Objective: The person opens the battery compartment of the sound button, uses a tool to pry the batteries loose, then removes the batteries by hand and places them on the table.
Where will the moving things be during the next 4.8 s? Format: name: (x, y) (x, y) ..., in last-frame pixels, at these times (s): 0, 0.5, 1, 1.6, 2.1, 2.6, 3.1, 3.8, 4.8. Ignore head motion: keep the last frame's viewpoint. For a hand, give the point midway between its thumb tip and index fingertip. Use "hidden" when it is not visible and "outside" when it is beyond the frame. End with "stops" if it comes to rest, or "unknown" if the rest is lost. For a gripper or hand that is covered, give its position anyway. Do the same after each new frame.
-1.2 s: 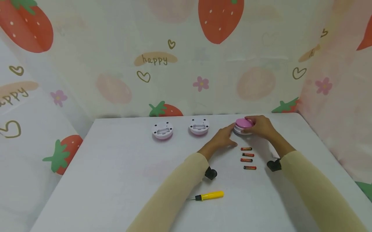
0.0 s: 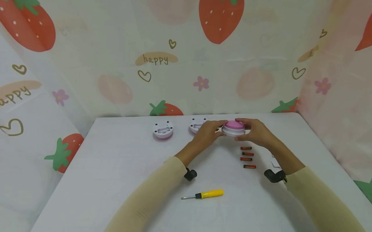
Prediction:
pink and white round sound button: (234, 128) (220, 135) (210, 148) (204, 158) (202, 162) (202, 164) (202, 164) (200, 164) (197, 164)
white plastic battery cover: hidden hidden (210, 154) (204, 163) (202, 166) (202, 168) (202, 167) (200, 168) (198, 169)
left hand: (222, 128) (209, 135) (200, 143) (194, 148) (193, 153) (194, 156) (193, 158) (196, 161) (196, 161)
right hand: (229, 128) (218, 135) (210, 144) (205, 149) (202, 155) (202, 156) (201, 158) (202, 155) (197, 168)

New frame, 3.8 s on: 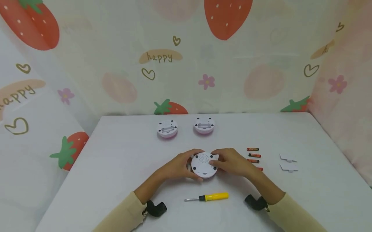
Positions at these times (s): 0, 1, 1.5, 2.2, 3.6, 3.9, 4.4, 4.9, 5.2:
white plastic battery cover: (205, 169) (202, 170) (201, 171) (201, 171) (201, 171) (201, 169) (201, 167) (232, 166) (254, 170)
right hand: (206, 156) (201, 170) (201, 170) (202, 171) (201, 170) (203, 168) (206, 167) (229, 166) (248, 169)

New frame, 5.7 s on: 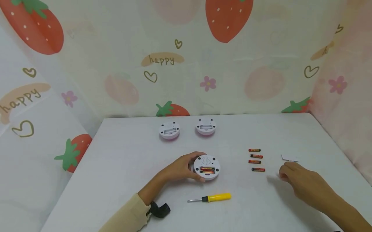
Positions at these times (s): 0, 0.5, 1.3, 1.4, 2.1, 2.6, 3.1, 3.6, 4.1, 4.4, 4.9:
white plastic battery cover: (281, 177) (285, 178) (288, 177) (289, 178) (296, 179) stops
yellow-handled screwdriver: (211, 198) (211, 198) (211, 198) (211, 198) (211, 198) (211, 198) (211, 198) (213, 187) (223, 163) (225, 159) (226, 156)
right hand: (275, 175) (284, 179) (285, 180) (283, 181) (234, 183) (214, 190) (208, 194) (212, 186) (222, 165) (224, 161) (223, 157)

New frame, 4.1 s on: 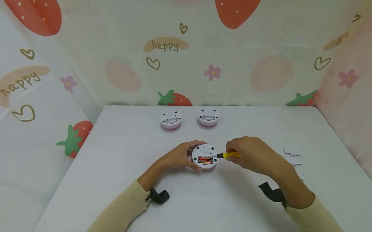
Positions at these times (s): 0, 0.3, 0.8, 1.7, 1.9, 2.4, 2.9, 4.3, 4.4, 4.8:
right hand: (224, 157) (226, 153) (225, 150) (222, 153) stops

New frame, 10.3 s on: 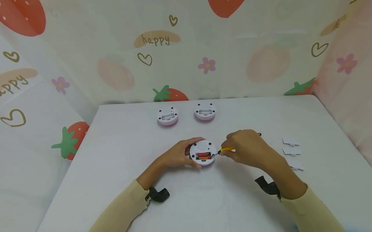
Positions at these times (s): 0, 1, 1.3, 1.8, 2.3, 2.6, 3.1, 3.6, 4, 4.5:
yellow-handled screwdriver: (223, 150) (222, 151) (224, 149) (226, 148) (225, 148) (226, 151) (228, 150) (219, 160) (212, 180) (208, 188)
right hand: (218, 151) (218, 153) (218, 151) (218, 150) (220, 150) (223, 151) (226, 151) (217, 160) (210, 178) (205, 186)

